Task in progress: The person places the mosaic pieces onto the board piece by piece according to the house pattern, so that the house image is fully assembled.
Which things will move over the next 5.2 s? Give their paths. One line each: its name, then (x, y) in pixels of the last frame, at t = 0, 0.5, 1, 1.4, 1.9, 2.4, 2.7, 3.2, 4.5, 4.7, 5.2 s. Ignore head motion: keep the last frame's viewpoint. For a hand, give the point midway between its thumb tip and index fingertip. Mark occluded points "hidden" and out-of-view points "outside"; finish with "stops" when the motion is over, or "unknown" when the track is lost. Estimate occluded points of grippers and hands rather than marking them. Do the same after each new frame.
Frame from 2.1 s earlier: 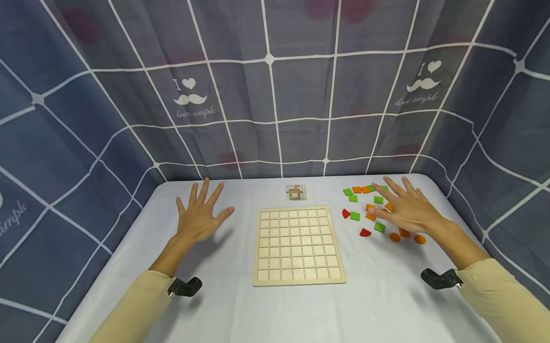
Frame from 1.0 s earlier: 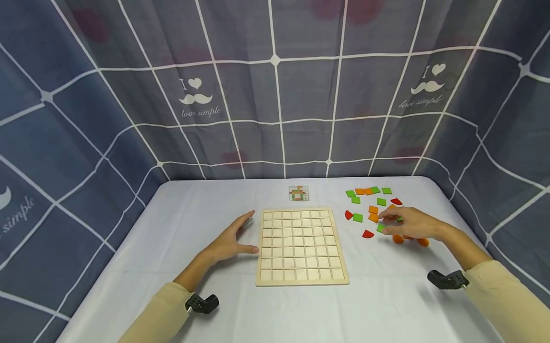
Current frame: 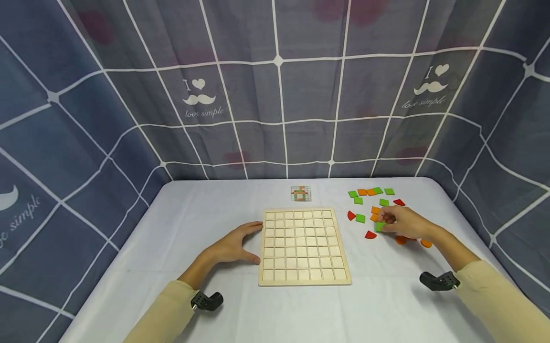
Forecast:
green square tile: (380, 227) (358, 230) (329, 244) (303, 257) (281, 272) stops
right hand: (380, 229) (358, 231) (330, 244) (303, 258) (280, 273) (277, 278) (279, 276) (298, 254) (359, 217) stops

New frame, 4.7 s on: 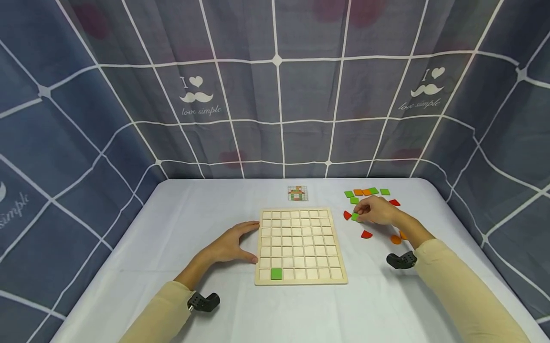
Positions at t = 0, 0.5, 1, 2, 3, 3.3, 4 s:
green square tile: (356, 217) (352, 213) (330, 217) (289, 245) (276, 262) stops
right hand: (355, 218) (353, 215) (332, 218) (288, 245) (274, 263) (274, 263) (295, 243)

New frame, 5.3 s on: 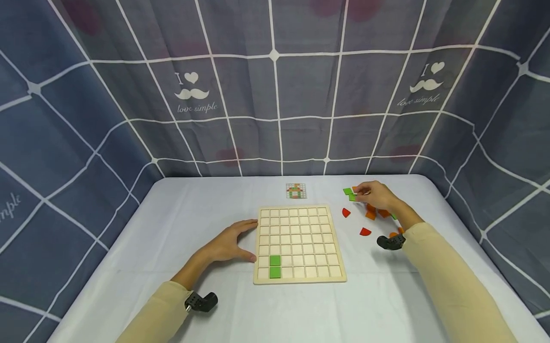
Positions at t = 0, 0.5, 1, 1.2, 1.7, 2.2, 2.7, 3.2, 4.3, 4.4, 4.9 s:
green square tile: (352, 198) (352, 198) (352, 199) (349, 203) (333, 210) (324, 218) (305, 228) (284, 239) (275, 249) stops
right hand: (354, 196) (354, 199) (355, 201) (351, 204) (335, 210) (325, 217) (306, 228) (284, 241) (273, 252) stops

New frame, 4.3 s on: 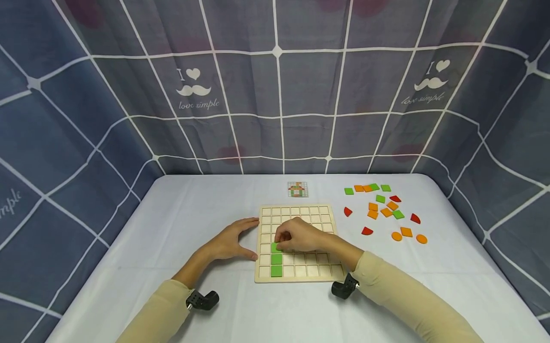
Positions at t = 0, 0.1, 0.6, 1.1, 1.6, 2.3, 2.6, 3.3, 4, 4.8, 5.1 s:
orange square tile: (373, 214) (373, 214) (373, 214) (373, 214) (373, 214) (371, 214) (371, 214) (372, 214) (352, 220) (318, 239) (306, 250)
right hand: (274, 250) (274, 250) (278, 250) (297, 239) (323, 228) (365, 214) (369, 216) (370, 217) (351, 220) (318, 241) (305, 252)

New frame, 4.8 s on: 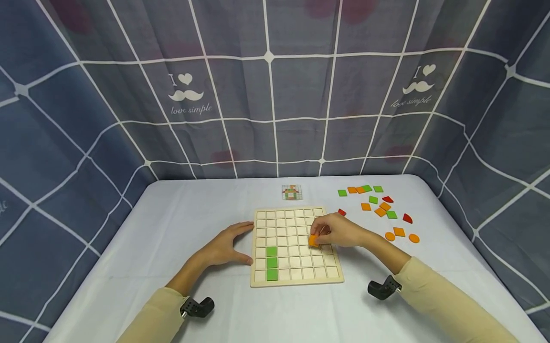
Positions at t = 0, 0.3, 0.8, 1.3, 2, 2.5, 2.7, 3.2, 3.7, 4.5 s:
orange square tile: (313, 241) (302, 252) (284, 270) (283, 274) stops
orange square tile: (400, 232) (400, 232) (400, 232) (400, 232) (400, 232) (400, 232) (400, 232) (400, 232) (398, 231) (386, 227)
right hand: (313, 243) (300, 255) (283, 273) (280, 277) (294, 264) (319, 245) (330, 239) (371, 226) (397, 233) (385, 229)

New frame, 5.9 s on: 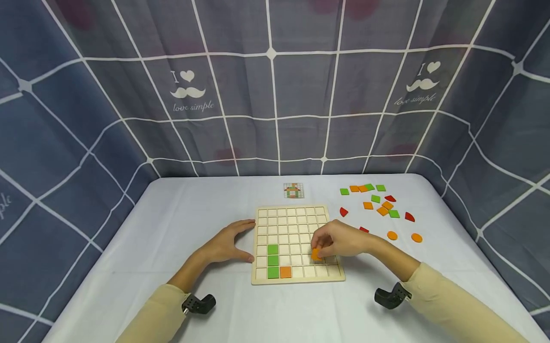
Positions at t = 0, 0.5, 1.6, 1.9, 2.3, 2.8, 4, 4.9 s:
orange square tile: (316, 253) (299, 268) stops
green square tile: (394, 213) (394, 213) (394, 213) (394, 213) (394, 213) (394, 213) (394, 213) (368, 217)
right hand: (315, 258) (298, 271) (303, 263) (317, 250) (349, 224) (381, 208) (395, 214) (367, 217)

